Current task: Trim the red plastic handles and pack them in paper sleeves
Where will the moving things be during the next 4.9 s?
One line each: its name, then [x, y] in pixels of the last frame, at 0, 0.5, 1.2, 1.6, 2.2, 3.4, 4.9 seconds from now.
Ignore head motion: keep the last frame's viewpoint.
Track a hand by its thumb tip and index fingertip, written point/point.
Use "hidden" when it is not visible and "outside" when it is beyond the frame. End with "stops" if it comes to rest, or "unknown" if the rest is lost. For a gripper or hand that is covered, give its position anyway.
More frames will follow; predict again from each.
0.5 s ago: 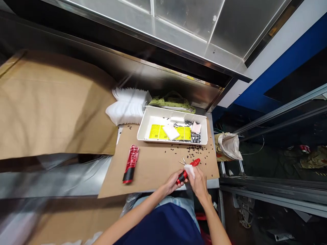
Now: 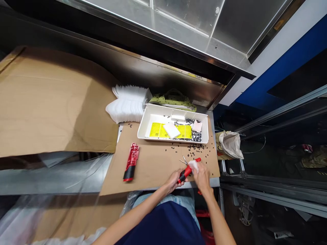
white sponge pad: [193, 165] [196, 163] [196, 164] [201, 161] [204, 162] [169, 167] [178, 168]
red handle with black grip: [189, 170] [189, 169] [188, 169] [188, 167] [186, 170] [164, 175] [167, 174]
left hand: [183, 167]/[186, 174] [186, 166]/[187, 175] [185, 165]/[187, 173] [184, 166]/[186, 172] [185, 165]/[184, 172] [169, 174]/[162, 176] [167, 174]/[162, 175]
right hand: [195, 168]/[190, 165] [195, 169]/[192, 167] [201, 162]/[198, 161] [202, 166]/[197, 163] [206, 163]/[204, 160] [174, 166]/[172, 169] [182, 166]/[180, 168]

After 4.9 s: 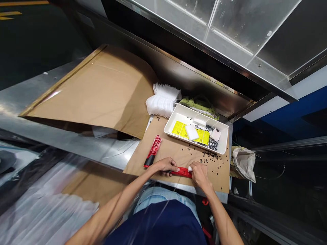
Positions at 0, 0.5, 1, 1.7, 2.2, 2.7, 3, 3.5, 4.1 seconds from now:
white sponge pad: [190, 169] [195, 166] [192, 179] [190, 179] [193, 165] [222, 169] [222, 163] [219, 161] [212, 157]
red handle with black grip: [180, 172] [181, 172] [180, 171] [179, 172] [180, 170] [194, 170] [197, 171] [196, 170] [193, 169]
left hand: [182, 172]/[175, 172] [182, 172]/[175, 172] [183, 172]/[175, 172] [183, 172]/[175, 172] [182, 173]/[176, 171] [192, 166]/[192, 173] [197, 168]/[194, 174] [195, 167]/[196, 172] [192, 172]/[193, 166]
right hand: [195, 169]/[192, 170] [194, 168]/[194, 167] [197, 173]/[196, 171] [193, 166]/[192, 166] [197, 160]/[196, 160] [230, 167]/[228, 162] [221, 162]/[224, 161] [217, 160]/[216, 164] [212, 156]/[212, 161]

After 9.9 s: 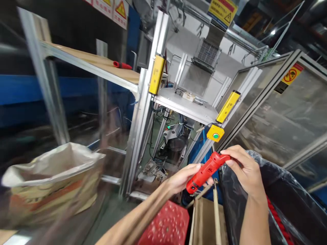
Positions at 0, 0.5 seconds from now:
all-red plastic handle shell: [207, 172] [192, 159]
left hand: [201, 165]/[209, 176] [189, 153]/[200, 157]
right hand: [225, 159]/[220, 155] [213, 141]/[210, 135]

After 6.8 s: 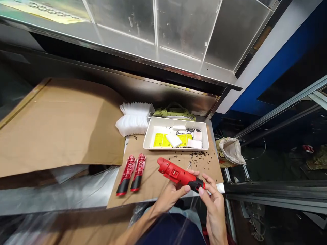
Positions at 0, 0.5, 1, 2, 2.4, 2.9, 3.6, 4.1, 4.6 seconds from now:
red handle with black grip: [181, 176] [177, 165] [174, 162] [177, 175] [169, 150] [163, 144] [165, 146] [183, 151] [188, 156]
metal nail clippers: [189, 166] [189, 166] [189, 166] [189, 166] [189, 166] [189, 166] [186, 167] [210, 165] [200, 179]
left hand: [192, 188]/[198, 172] [189, 172]/[194, 161] [187, 163]/[190, 158] unknown
right hand: [199, 188]/[196, 186] [194, 168]/[190, 166] [192, 161]/[188, 160] [191, 160]/[187, 159] [196, 159]/[195, 160] [198, 162]/[197, 165] [187, 168]/[184, 166] [211, 169]/[209, 167] [197, 188]/[206, 180]

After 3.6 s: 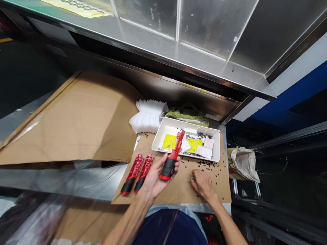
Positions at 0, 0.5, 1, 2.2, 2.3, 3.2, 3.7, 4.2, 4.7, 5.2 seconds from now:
red handle with black grip: [173, 156] [192, 168] [197, 182] [200, 183] [200, 183] [203, 186] stops
metal nail clippers: [193, 177] [223, 196] [207, 217] [215, 224] [213, 222] [209, 225] [206, 218] [218, 228] [207, 218] [213, 223]
left hand: [170, 154]/[179, 152] [189, 164]/[198, 159] [194, 177]/[205, 174] [199, 178]/[208, 174] [198, 178]/[208, 174] [200, 178]/[209, 173] [202, 177]/[211, 174] [203, 179]/[212, 175] [202, 177]/[211, 173] [204, 178]/[212, 175]
right hand: [194, 178]/[191, 175] [224, 202]/[222, 198] [203, 226]/[217, 224] [210, 238]/[222, 230] [212, 233]/[226, 226] [211, 234]/[219, 238] [208, 223]/[216, 226] [217, 238]/[225, 242] [208, 223]/[217, 226] [215, 228]/[223, 233]

